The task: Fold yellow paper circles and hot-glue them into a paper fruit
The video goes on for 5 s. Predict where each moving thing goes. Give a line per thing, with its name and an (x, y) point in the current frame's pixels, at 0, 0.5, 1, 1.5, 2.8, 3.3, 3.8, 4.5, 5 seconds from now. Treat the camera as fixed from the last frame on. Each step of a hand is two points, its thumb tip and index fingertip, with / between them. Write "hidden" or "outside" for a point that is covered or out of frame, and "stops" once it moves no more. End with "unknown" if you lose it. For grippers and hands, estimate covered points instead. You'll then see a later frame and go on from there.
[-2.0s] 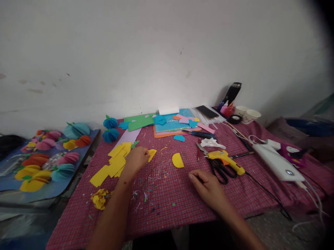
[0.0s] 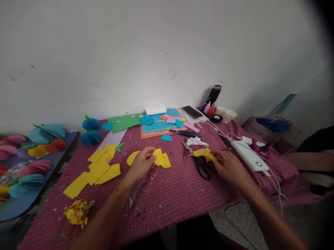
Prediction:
yellow hot glue gun: (208, 152) (208, 151) (202, 153) (198, 155) (179, 153) stops
folded yellow paper circle: (158, 157) (159, 170) (159, 175) (152, 171) (154, 172) (157, 175) (159, 178) (162, 182) (163, 182)
left hand: (157, 157)/(157, 151) (154, 170)/(157, 171) (153, 173)/(161, 174) (146, 169)/(151, 170) (148, 171)/(152, 172) unknown

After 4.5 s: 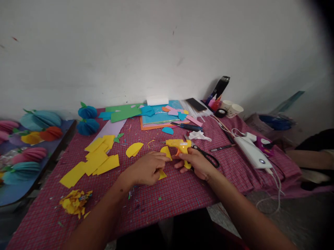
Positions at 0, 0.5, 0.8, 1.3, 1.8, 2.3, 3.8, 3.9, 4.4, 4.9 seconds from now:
yellow hot glue gun: (181, 147) (180, 147) (180, 146) (196, 142) (189, 143) (183, 144) (183, 145) (182, 145) (186, 153) (188, 155)
left hand: (158, 172)/(160, 176) (159, 172)/(160, 176) (159, 172)/(160, 176) (154, 166)/(157, 168) stops
right hand: (178, 155)/(177, 152) (178, 156)/(177, 153) (178, 155)/(177, 153) (193, 151)/(193, 150) unknown

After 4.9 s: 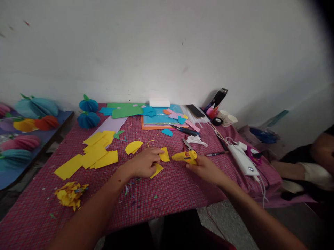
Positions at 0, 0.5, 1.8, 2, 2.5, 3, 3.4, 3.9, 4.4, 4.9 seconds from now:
yellow hot glue gun: (186, 157) (186, 158) (184, 152) (184, 153) (203, 153) (201, 149) (205, 151) stops
folded yellow paper circle: (158, 169) (158, 170) (158, 169) (158, 169) (158, 169) (158, 162) (161, 153) (164, 152) stops
left hand: (154, 166)/(156, 169) (155, 166)/(156, 169) (154, 166)/(157, 169) (154, 166)/(156, 169) (154, 166)/(156, 169) (154, 159)/(156, 161) (160, 153)/(158, 150) (164, 148)/(159, 150) stops
right hand: (187, 166)/(181, 162) (188, 167)/(184, 166) (185, 160)/(179, 155) (186, 161)/(180, 157) (201, 161)/(202, 159) (206, 153)/(208, 156) (179, 168)/(175, 169) (174, 174)/(171, 174) (174, 173)/(171, 174) (169, 175)/(163, 163)

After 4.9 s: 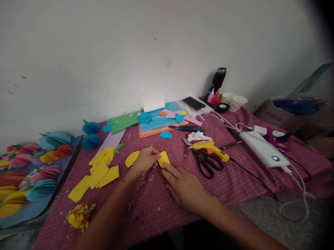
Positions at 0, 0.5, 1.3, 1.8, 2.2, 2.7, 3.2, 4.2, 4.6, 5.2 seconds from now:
left hand: (160, 155)/(159, 156) (161, 156)/(160, 157) (161, 155)/(160, 158) (161, 155)/(160, 158) (155, 153)/(156, 152) (157, 164)/(166, 158) (158, 165)/(167, 159) (158, 166)/(167, 161) (161, 168)/(166, 164) (161, 167)/(167, 160)

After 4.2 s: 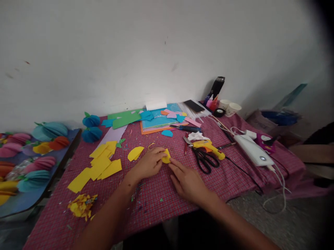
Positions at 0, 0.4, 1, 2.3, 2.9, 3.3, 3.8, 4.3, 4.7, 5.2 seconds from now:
folded yellow paper circle: (166, 157) (163, 156) (166, 155) (165, 161) (158, 162) (158, 162) (158, 160) (161, 160) (161, 161) (159, 157)
left hand: (161, 161)/(170, 157) (163, 162)/(168, 159) (164, 162)/(169, 155) (164, 163)/(170, 154) (165, 163)/(169, 154) (164, 163)/(170, 155) (165, 163)/(169, 155) (165, 162)/(169, 154) (164, 163)/(169, 152) (132, 152)/(134, 155)
right hand: (173, 176)/(167, 164) (172, 175)/(165, 164) (172, 175)/(166, 164) (172, 175)/(166, 168) (170, 176)/(167, 170) (171, 172)/(164, 163) (170, 170)/(166, 162) (172, 172)/(168, 167) (185, 179)/(177, 176) (184, 174)/(183, 177)

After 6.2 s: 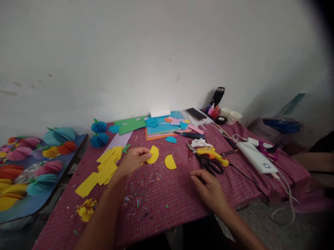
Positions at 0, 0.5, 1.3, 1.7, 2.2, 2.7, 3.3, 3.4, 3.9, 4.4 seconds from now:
folded yellow paper circle: (153, 155) (171, 168) (172, 166) (173, 168) (174, 171) (175, 169) (173, 174) (173, 177) (181, 174) (179, 174)
left hand: (152, 155)/(152, 157) (170, 168)/(166, 170) (169, 164)/(169, 167) (170, 166)/(164, 171) (172, 169)/(166, 172) (171, 166)/(169, 172) (178, 174)/(175, 183) (178, 177)/(174, 185) (173, 183)/(179, 177) (173, 177)/(178, 178)
right hand: (193, 177)/(190, 177) (175, 171)/(176, 177) (178, 172)/(181, 179) (179, 171)/(182, 179) (178, 171)/(181, 180) (184, 169)/(180, 177) (178, 173)/(177, 176) (178, 173)/(178, 178) (181, 168)/(183, 165) (181, 168)/(185, 168)

